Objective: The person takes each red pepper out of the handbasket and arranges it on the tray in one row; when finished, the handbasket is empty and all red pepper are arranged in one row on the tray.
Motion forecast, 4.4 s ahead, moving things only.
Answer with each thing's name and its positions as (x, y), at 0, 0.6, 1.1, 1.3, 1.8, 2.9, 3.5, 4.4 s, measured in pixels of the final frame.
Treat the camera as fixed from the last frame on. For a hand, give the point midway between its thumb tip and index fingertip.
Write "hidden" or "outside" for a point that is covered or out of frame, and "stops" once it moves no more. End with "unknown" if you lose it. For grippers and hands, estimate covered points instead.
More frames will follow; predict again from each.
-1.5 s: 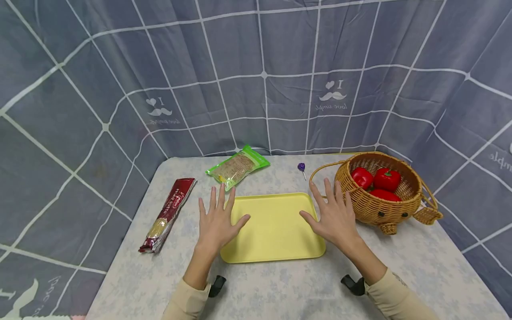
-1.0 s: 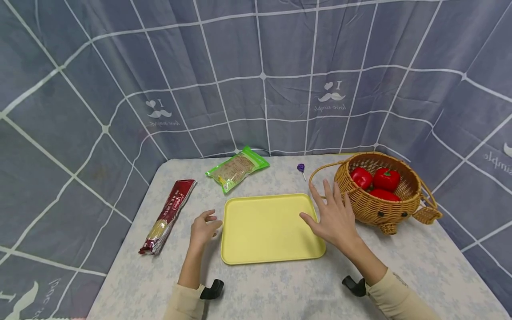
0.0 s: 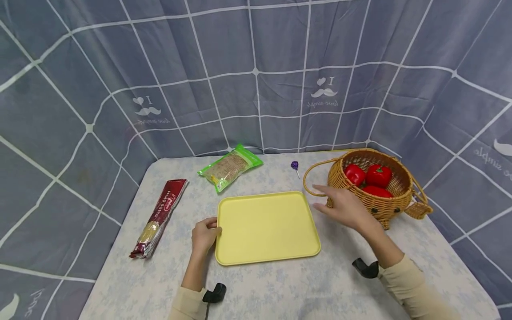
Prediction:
red bell pepper: hidden hidden hidden hidden hidden (359, 153) (310, 160) (243, 189)
right hand: (311, 196) (351, 174) (347, 183) (348, 184) (348, 185) (364, 151) (314, 155) (245, 187)

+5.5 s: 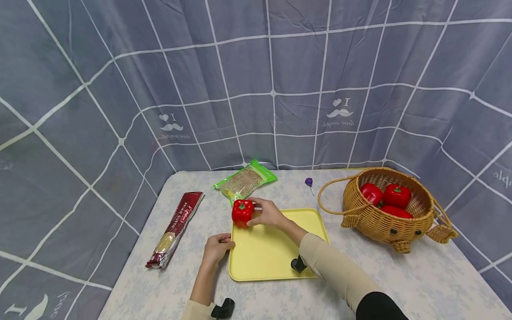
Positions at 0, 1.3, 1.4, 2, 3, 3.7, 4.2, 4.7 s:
right hand: (244, 211) (245, 207) (245, 207) (245, 210) (341, 174) (387, 206) (392, 214) unknown

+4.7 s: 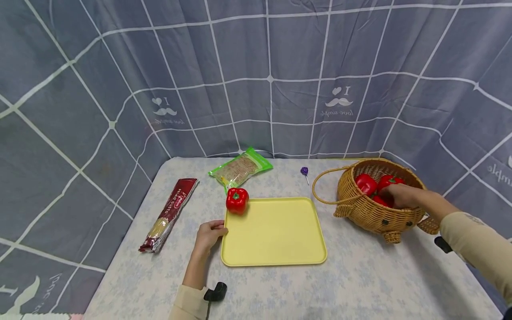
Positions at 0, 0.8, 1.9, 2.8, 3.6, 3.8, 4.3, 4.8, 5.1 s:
red bell pepper: (382, 201) (382, 199) (381, 199) (378, 187) (367, 166) (354, 163) (312, 166) (282, 183) (270, 194)

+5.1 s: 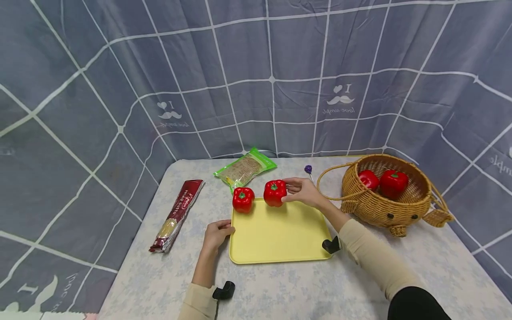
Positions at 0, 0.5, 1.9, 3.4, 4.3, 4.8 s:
red bell pepper: (275, 193) (267, 199) stops
right hand: (280, 190) (272, 197) (279, 188) (389, 178) stops

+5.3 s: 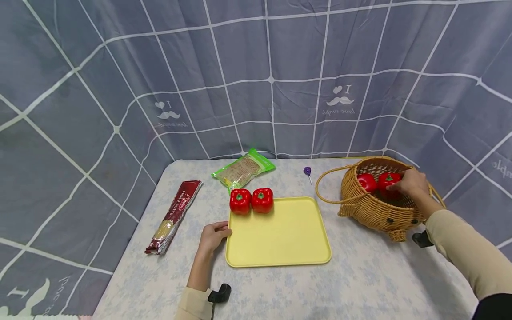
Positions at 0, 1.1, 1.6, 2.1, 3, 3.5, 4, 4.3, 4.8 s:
red bell pepper: (390, 184) (387, 175) (385, 163) (366, 160) (335, 162) (319, 171) (304, 180) (296, 186) (289, 195)
right hand: (392, 184) (391, 170) (388, 160) (369, 156) (339, 157) (322, 166) (307, 176) (300, 182) (291, 192)

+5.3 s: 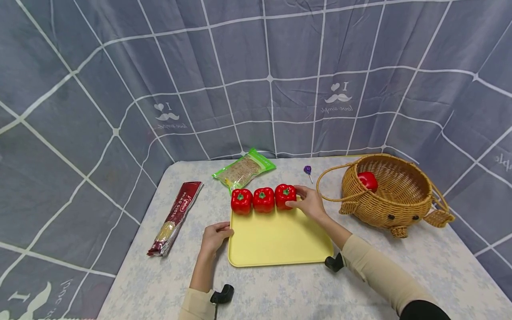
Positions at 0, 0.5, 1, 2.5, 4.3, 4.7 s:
right hand: (288, 195) (288, 194) (292, 190) (375, 162) (362, 179) (369, 175)

